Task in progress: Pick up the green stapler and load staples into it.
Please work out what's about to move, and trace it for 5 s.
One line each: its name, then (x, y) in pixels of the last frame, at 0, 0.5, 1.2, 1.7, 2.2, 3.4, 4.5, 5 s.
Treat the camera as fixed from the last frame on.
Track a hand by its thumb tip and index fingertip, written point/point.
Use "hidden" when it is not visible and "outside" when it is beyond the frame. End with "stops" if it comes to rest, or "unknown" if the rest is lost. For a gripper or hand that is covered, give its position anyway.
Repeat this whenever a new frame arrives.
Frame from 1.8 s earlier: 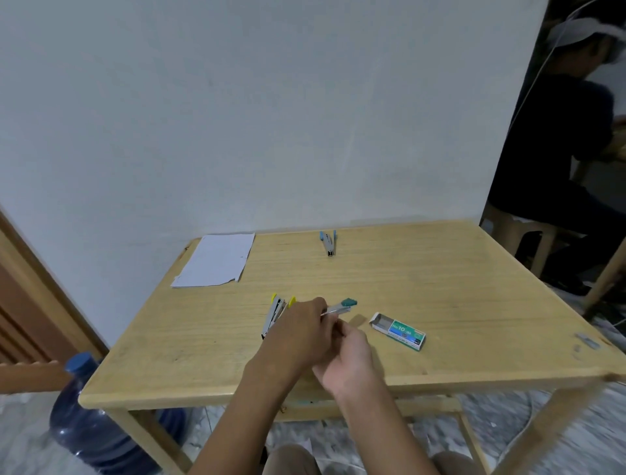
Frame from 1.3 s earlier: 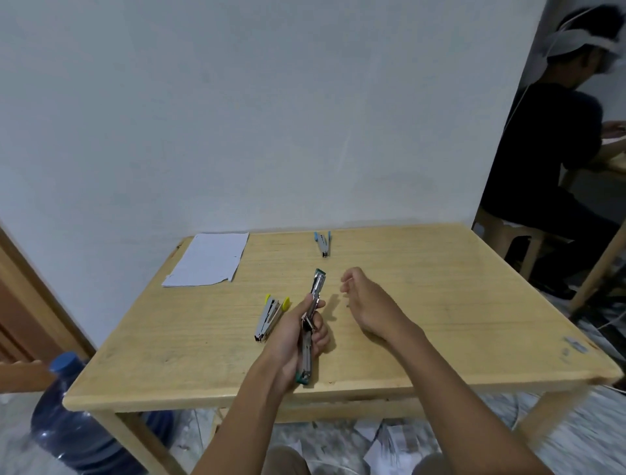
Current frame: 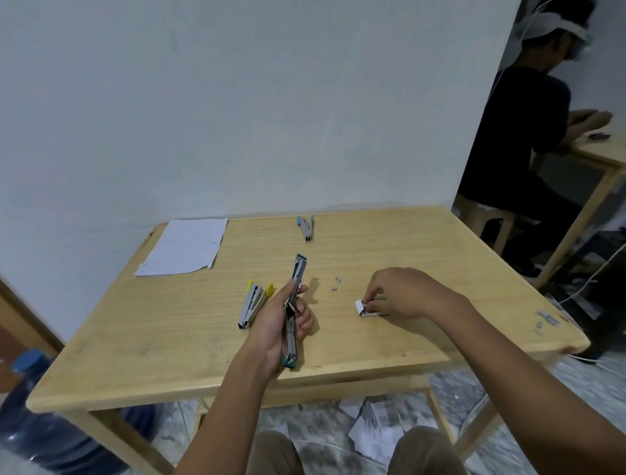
strip of staples: hidden (359, 278) (299, 284) (297, 285) (299, 285) hidden hidden hidden
left hand: (297, 279)/(309, 288) (297, 280)/(309, 288) (299, 280)/(303, 300) (299, 282)/(305, 296) (298, 282)/(307, 297) (295, 279)/(315, 280) (292, 279)/(297, 300) (287, 283)/(305, 285)
right hand: (364, 304)/(363, 306) (360, 277)/(357, 280) (302, 288)/(294, 283) (300, 284)/(294, 283) (301, 281)/(298, 280) (296, 309)/(297, 305) (294, 280)/(292, 283) (282, 343)/(284, 316)

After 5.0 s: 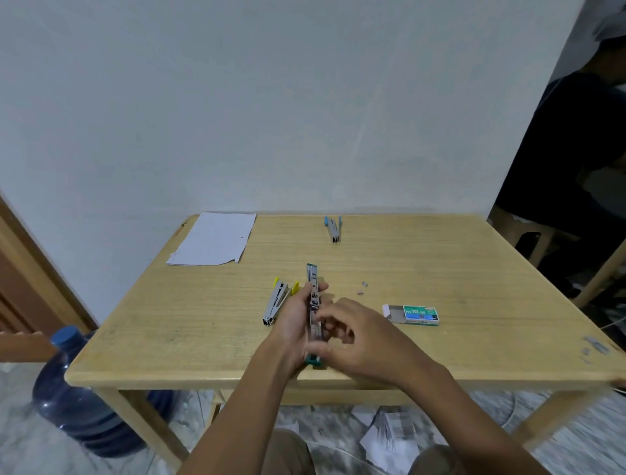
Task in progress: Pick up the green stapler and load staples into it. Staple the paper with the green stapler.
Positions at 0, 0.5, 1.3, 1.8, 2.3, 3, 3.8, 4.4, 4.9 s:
green stapler: (314, 313) (322, 294) (336, 278) (323, 247) (314, 261) (328, 232) (354, 259) (372, 266) (366, 279)
white paper sheet: (214, 239) (214, 239) (214, 239) (214, 239) (218, 230) (261, 210) (286, 203) (283, 232) (306, 225)
left hand: (314, 283)/(331, 287) (318, 283)/(333, 290) (306, 269)/(345, 300) (223, 236)/(186, 244) (228, 245)/(175, 247) (232, 223)/(212, 237) (270, 216)/(272, 203) (294, 240)/(293, 230) (320, 262)/(328, 269)
right hand: (308, 344)/(310, 317) (342, 302)/(336, 288) (339, 240)/(328, 262) (304, 208)/(306, 233) (299, 229)/(302, 256) (299, 212)/(310, 225) (319, 244)/(326, 261) (337, 245)/(346, 261) (343, 252)/(345, 273)

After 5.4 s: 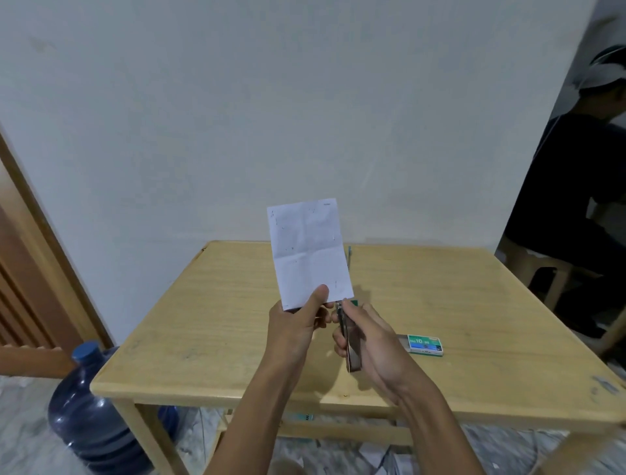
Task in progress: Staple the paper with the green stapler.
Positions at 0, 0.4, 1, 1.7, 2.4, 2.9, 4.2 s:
green stapler: (351, 335) (353, 330) (348, 328) (354, 333) (354, 292) (332, 293) (320, 253)
white paper sheet: (309, 253) (315, 255) (318, 259) (317, 261) (249, 262) (230, 280) (230, 277)
left hand: (326, 288)/(329, 293) (328, 291)/(330, 299) (329, 296)/(326, 312) (328, 300)/(325, 305) (248, 287)/(243, 298) (236, 299)/(238, 300) (248, 297)/(244, 303)
right hand: (339, 301)/(337, 313) (347, 295)/(329, 301) (343, 292)/(330, 296) (343, 291)/(340, 306) (339, 288)/(344, 302) (327, 301)/(341, 302) (321, 263)/(325, 263)

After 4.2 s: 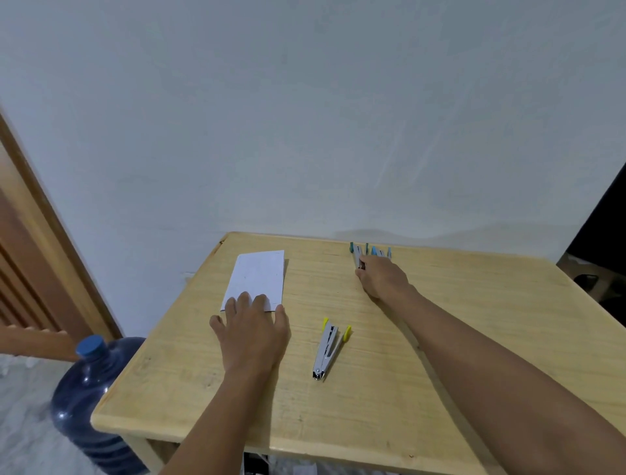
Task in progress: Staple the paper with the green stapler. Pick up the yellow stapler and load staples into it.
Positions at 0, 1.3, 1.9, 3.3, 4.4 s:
yellow stapler: (330, 350) (348, 343) (372, 349) (363, 324) (373, 380)
left hand: (277, 306)/(270, 312) (350, 346)/(351, 374) (366, 334)/(368, 327) (372, 330)/(377, 319) (380, 357)/(401, 370)
right hand: (359, 267)/(361, 266) (362, 341)/(358, 330) (411, 334)/(412, 316) (374, 311)/(365, 307) (398, 305)/(391, 301)

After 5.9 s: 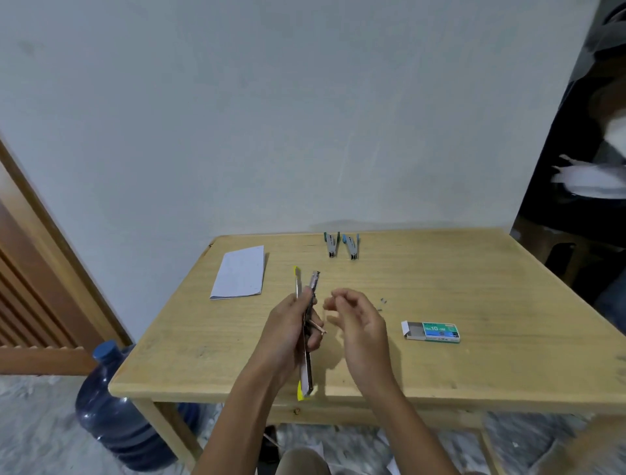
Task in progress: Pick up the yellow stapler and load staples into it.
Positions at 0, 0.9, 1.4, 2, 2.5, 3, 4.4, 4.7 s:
yellow stapler: (306, 331) (298, 311) (291, 317) (303, 325) (342, 292) (313, 327) (318, 327) (331, 296)
left hand: (310, 286)/(318, 310) (321, 273)/(319, 303) (315, 280)/(312, 307) (312, 281)/(314, 302) (339, 293)/(329, 297) (337, 289)/(330, 313) (334, 290)/(334, 312) (337, 288)/(333, 308)
right hand: (337, 300)/(328, 298) (328, 299)/(321, 294) (315, 314)/(299, 303) (354, 289)/(331, 284) (348, 303)/(336, 291) (355, 300)/(338, 287) (355, 297)/(339, 292) (351, 311)/(341, 298)

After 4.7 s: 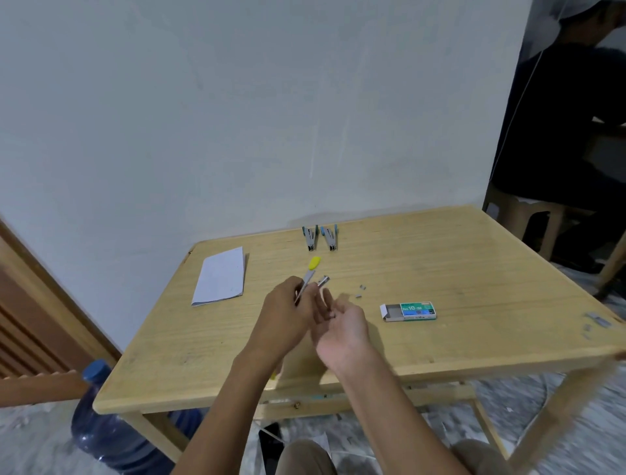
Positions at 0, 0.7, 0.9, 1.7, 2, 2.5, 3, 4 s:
yellow stapler: (306, 289) (308, 324) stops
green and blue staple box: (409, 311) (409, 311) (409, 311) (398, 301) (395, 307) (387, 310) (387, 305) (387, 305)
strip of staples: hidden hidden hidden hidden hidden hidden (390, 292) (346, 280)
small staple fragment: (333, 314) (361, 296) (368, 292) (368, 292) (368, 292) (368, 292) (368, 292) hidden
left hand: (311, 280)/(309, 300) (312, 289)/(320, 298) stops
right hand: (328, 301)/(317, 289) (358, 281)/(347, 283) (369, 272)/(358, 276) (400, 297)/(389, 287) (402, 304)/(389, 294) (388, 304)/(388, 307) (391, 289)/(393, 294) (345, 288)/(338, 276)

